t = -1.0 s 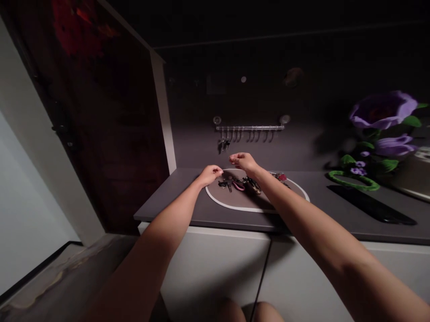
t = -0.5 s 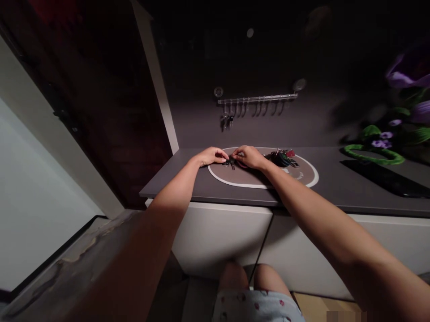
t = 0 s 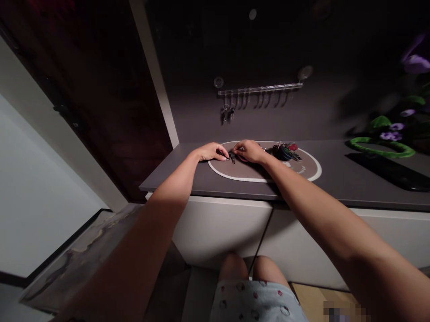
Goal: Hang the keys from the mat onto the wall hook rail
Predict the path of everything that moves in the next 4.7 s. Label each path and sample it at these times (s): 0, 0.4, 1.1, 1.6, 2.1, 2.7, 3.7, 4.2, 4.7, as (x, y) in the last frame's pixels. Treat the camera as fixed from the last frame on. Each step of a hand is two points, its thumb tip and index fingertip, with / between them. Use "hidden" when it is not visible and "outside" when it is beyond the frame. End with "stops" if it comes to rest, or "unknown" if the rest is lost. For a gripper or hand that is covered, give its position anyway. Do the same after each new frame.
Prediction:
small bunch of dark keys: (232, 157) (232, 156) (228, 152) (231, 151) (232, 149) (239, 111) stops
left hand: (225, 160)/(228, 158) (228, 154)/(228, 153) (228, 142)/(226, 141) (229, 142)/(227, 141) (231, 141)/(228, 140) (232, 145)/(229, 146) (232, 145)/(229, 146) (231, 146)/(228, 146) (233, 148)/(233, 149)
right hand: (235, 152)/(233, 153) (235, 151)/(233, 152) (228, 145)/(231, 146) (230, 142)/(233, 144) (235, 132)/(239, 133) (242, 102)/(244, 103) (243, 108)/(243, 107) (243, 114)/(243, 112) unknown

